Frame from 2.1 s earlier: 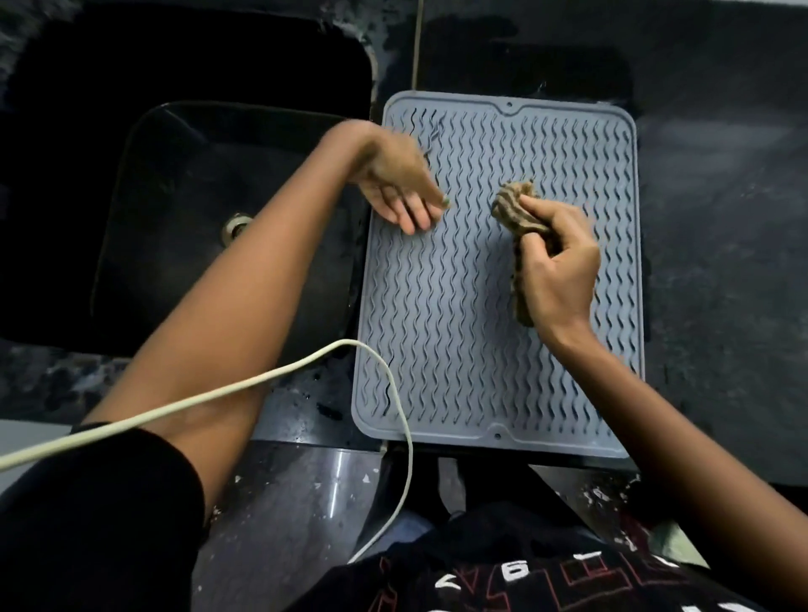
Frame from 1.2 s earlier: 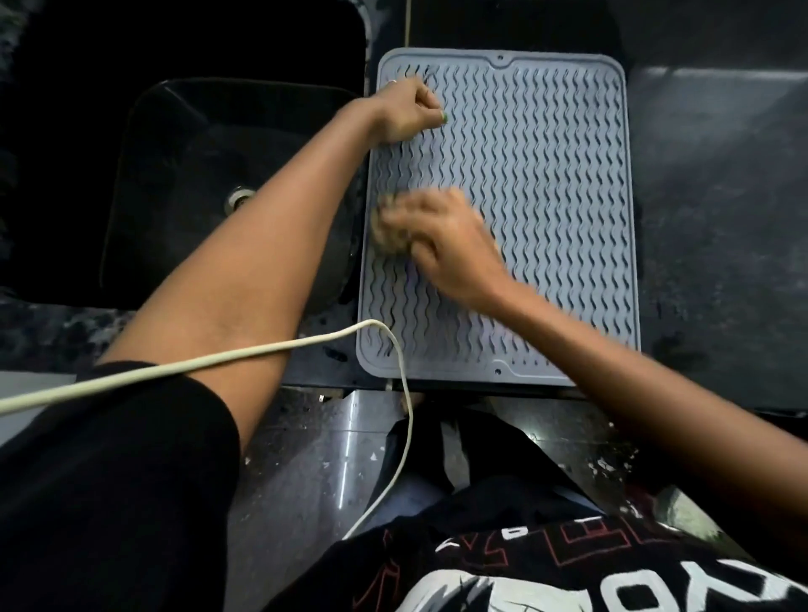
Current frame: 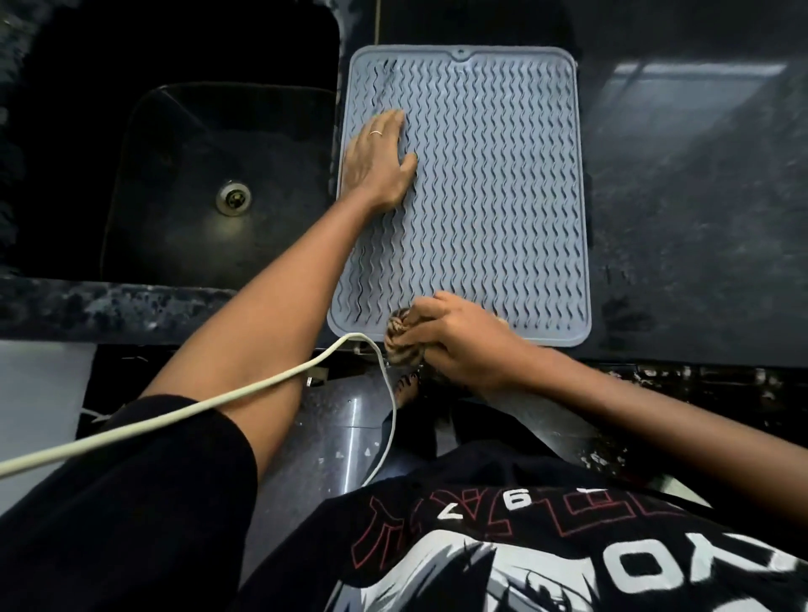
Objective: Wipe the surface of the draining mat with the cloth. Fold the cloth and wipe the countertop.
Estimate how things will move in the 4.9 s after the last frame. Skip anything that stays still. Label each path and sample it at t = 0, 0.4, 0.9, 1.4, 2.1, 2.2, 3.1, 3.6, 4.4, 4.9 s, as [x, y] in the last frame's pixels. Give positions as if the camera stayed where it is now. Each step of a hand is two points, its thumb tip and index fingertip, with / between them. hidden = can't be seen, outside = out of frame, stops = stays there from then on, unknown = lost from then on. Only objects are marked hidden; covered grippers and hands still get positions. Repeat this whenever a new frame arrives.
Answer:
brown plaid cloth: [404, 338] [455, 310] [516, 219] [508, 191] [519, 143] [507, 124] [468, 168] [484, 43] [487, 227] [498, 176]
left hand: [410, 151]/[397, 110] [440, 170]/[422, 128] [445, 134]/[461, 158] [486, 159]/[500, 178] [488, 137]/[490, 133] [472, 132]/[479, 107] [455, 139]/[458, 152] [444, 1]/[456, 4] [458, 196]/[416, 178] [478, 121]/[465, 121]
right hand: [423, 342]/[396, 336] [474, 334]/[454, 316] [519, 209]/[494, 157] [506, 171]/[546, 126] [568, 114]/[567, 100] [571, 94]/[576, 82] [505, 177]/[475, 128] [508, 41]/[516, 22] [474, 197]/[487, 156] [514, 149]/[495, 141]

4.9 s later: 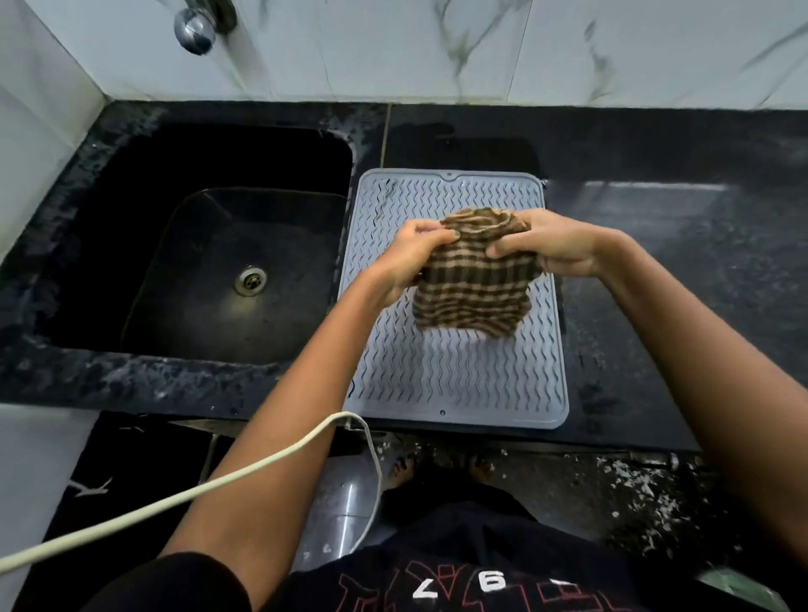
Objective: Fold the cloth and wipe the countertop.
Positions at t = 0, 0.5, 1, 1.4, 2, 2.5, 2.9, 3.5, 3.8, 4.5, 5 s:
brown plaid cloth: [475, 274] [512, 253] [498, 183] [537, 194] [555, 193] [588, 255] [613, 379] [597, 391] [602, 456] [451, 376] [600, 396]
left hand: [456, 232]/[447, 230] [486, 239]/[489, 210] [460, 208]/[446, 179] [458, 212]/[446, 178] [482, 223]/[483, 185] [496, 229]/[496, 201] [511, 240]/[501, 204] [515, 289]/[521, 255] [513, 288]/[520, 254] [443, 289]/[420, 239] [442, 291]/[419, 241]
right hand: [486, 254]/[471, 247] [504, 218]/[492, 238] [509, 172]/[503, 153] [484, 186]/[467, 183] [559, 171]/[537, 155] [537, 236]/[532, 228] [551, 368]/[537, 329] [563, 391]/[548, 345] [577, 474]/[553, 429] [393, 408]/[383, 405] [584, 431]/[540, 415]

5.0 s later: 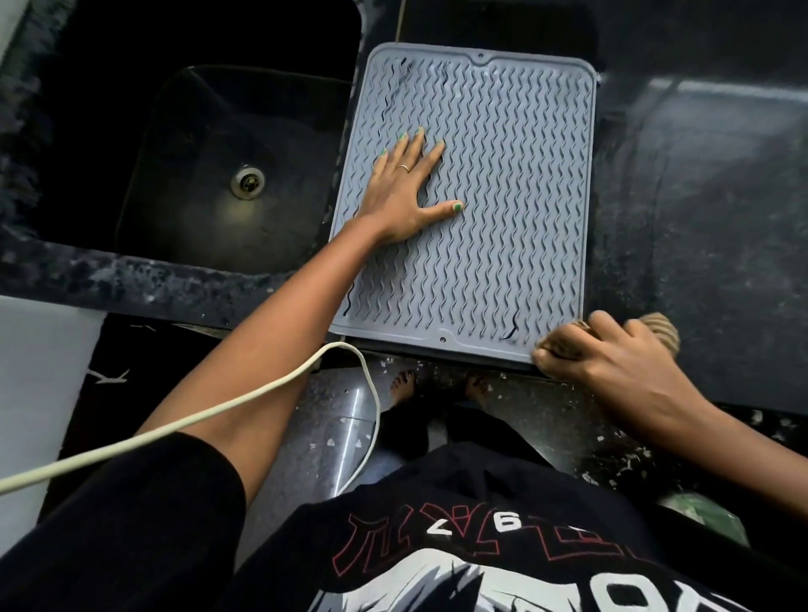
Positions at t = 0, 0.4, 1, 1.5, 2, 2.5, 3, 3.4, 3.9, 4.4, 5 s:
brown plaid cloth: [619, 336] [454, 276] [388, 218] [420, 103] [436, 39] [447, 44] [506, 77] [510, 100] [517, 84] [541, 61] [480, 79]
left hand: [457, 204]/[436, 141] [394, 83]/[420, 120] [322, 51]/[368, 85] [312, 59]/[324, 58] [432, 120]/[395, 82] [436, 123]/[400, 85] [435, 88]/[412, 86] [539, 66]/[503, 49] [500, 7]/[541, 46] [514, 46]/[512, 75] [475, 59]/[481, 61]
right hand: [593, 371]/[547, 350] [457, 292]/[421, 291] [350, 255]/[333, 263] [390, 131]/[387, 134] [412, 55]/[390, 43] [432, 50]/[427, 42] [490, 40]/[475, 17] [525, 42]/[490, 16] outside outside [524, 71]/[509, 49]

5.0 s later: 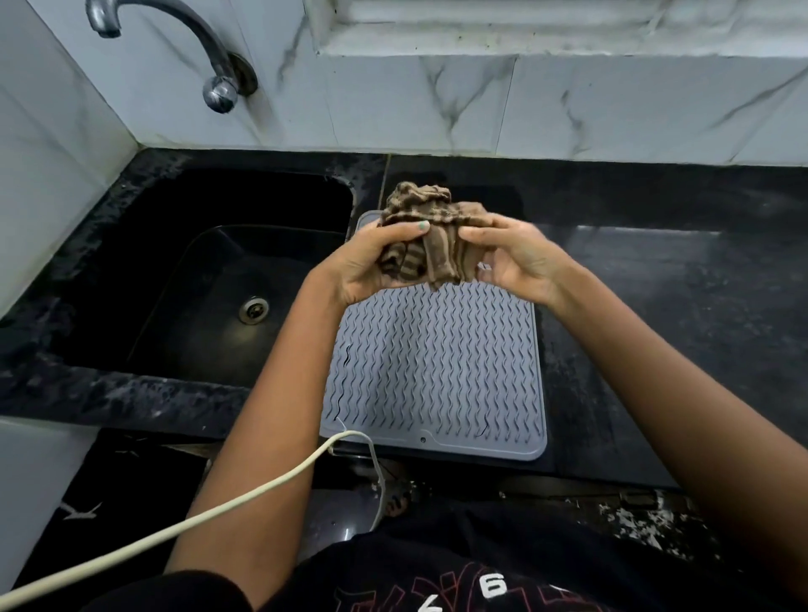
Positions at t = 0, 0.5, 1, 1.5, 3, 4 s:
brown plaid cloth: [434, 237] [455, 201] [502, 215] [480, 216] [620, 419] [627, 452]
left hand: [427, 228]/[432, 228] [356, 212]/[365, 214] [517, 195]/[500, 143] [497, 172]/[483, 158] [565, 387]/[540, 350] [617, 469]/[609, 429]
right hand: [459, 235]/[450, 221] [514, 162]/[486, 123] [467, 173]/[447, 112] [512, 233]/[506, 215] [686, 396]/[693, 354] [621, 482]/[614, 440]

